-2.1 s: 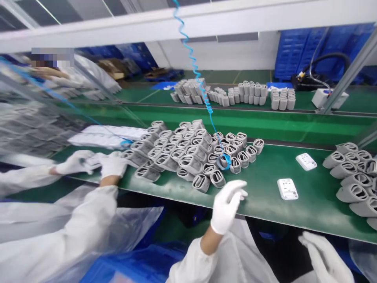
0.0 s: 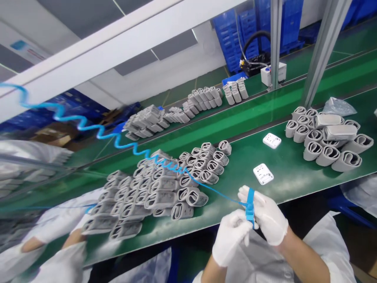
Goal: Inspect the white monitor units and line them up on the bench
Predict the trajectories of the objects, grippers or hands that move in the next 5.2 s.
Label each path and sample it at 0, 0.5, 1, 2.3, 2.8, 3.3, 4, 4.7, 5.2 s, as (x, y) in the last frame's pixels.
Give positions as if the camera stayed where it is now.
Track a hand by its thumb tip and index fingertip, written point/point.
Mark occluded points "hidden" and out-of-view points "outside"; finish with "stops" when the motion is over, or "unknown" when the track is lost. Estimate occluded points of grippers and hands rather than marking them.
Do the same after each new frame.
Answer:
white monitor unit: (263, 174) (263, 174) (263, 174) (263, 174) (263, 174) (263, 174) (258, 157) (248, 154) (247, 157)
rolled gray cuff: (197, 197) (197, 197) (197, 197) (197, 205) (201, 208) (252, 193) (270, 157) (268, 160) (263, 161)
blue wrist strap with coiled cord: (250, 207) (278, 227) hidden hidden hidden hidden hidden hidden hidden
left hand: (254, 224)/(251, 229) (291, 246)/(289, 252) (240, 219)/(245, 212) (204, 201)/(203, 213) (205, 210)/(199, 224) (252, 196)/(247, 180) (260, 164)/(260, 143) (247, 150)/(247, 149) (248, 157)/(252, 148)
right hand: (244, 203)/(240, 189) (253, 199)/(252, 177) (270, 183)/(262, 176) (214, 209)/(204, 203) (193, 214)/(190, 201) (251, 203)/(244, 189) (270, 158)/(271, 145) (267, 159)/(267, 148) (260, 163)/(262, 152)

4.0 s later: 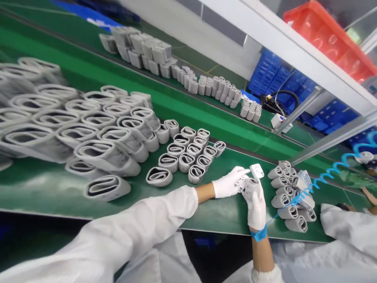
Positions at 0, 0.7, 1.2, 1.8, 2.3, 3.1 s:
white monitor unit: (242, 182) (237, 175) (237, 177) (237, 182) (238, 184) (235, 188)
rolled gray cuff: (251, 189) (249, 191) (244, 189) stops
left hand: (239, 189)/(251, 172) (240, 172)/(239, 170) (242, 180)/(246, 173) (243, 180)/(249, 175) (246, 190)/(249, 176) (244, 189)/(246, 185)
right hand: (254, 191)/(257, 179) (253, 191)/(253, 180) (245, 190)/(247, 181) (244, 188)/(246, 182) (240, 188)/(242, 180) (238, 196)/(245, 185)

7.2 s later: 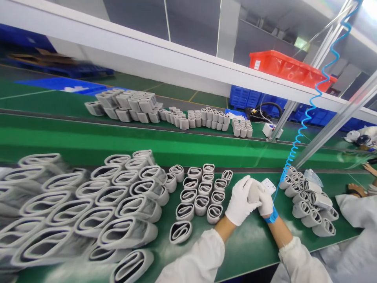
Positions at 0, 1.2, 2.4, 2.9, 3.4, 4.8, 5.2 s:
white monitor unit: (250, 189) (284, 158) stops
white monitor unit: (268, 186) (268, 186) (253, 191) (251, 192) (247, 181) (243, 181) (244, 183)
rolled gray cuff: (254, 193) (282, 161) stops
rolled gray cuff: (227, 176) (223, 178) (257, 179) (257, 183) (257, 182) (252, 183) (253, 183)
left hand: (257, 203)/(252, 180) (228, 183)/(227, 183) (247, 198)/(245, 183) (244, 203)/(246, 184) (247, 187)/(241, 173) (238, 174)/(244, 171) (244, 177)/(246, 171)
right hand: (253, 187)/(251, 182) (221, 176)/(220, 169) (256, 177)/(256, 175) (260, 174)/(253, 173) (258, 176)/(254, 173) (252, 184)/(249, 176) (253, 183)/(249, 175)

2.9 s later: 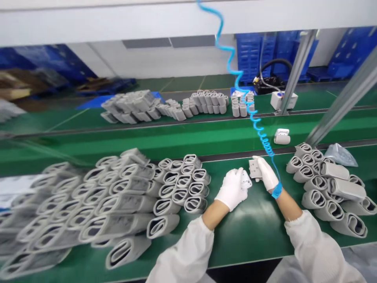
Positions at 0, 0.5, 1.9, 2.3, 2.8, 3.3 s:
white monitor unit: (245, 181) (237, 169) (232, 170) (232, 172) (232, 171) (235, 168)
rolled gray cuff: (255, 168) (253, 168) (246, 170) (246, 170) (245, 170) (245, 166)
left hand: (243, 190)/(244, 170) (241, 174)/(236, 159) (227, 162)/(237, 156) (230, 166)/(238, 157) (233, 167)/(236, 157) (237, 167)/(237, 158)
right hand: (256, 158)/(252, 157) (252, 162)/(251, 158) (242, 173)/(243, 161) (242, 172)/(244, 161) (238, 174)/(242, 163) (238, 174)/(243, 157)

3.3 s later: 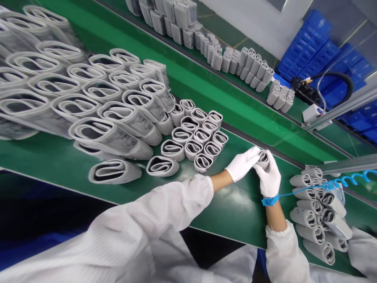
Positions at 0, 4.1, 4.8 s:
white monitor unit: (258, 156) (264, 162) (263, 162)
rolled gray cuff: (264, 160) (258, 170) (259, 170)
left hand: (260, 157)/(260, 148) (259, 158)/(258, 158) (259, 166)/(259, 159)
right hand: (255, 163)/(265, 150) (270, 164)/(269, 155) (265, 163)/(266, 153)

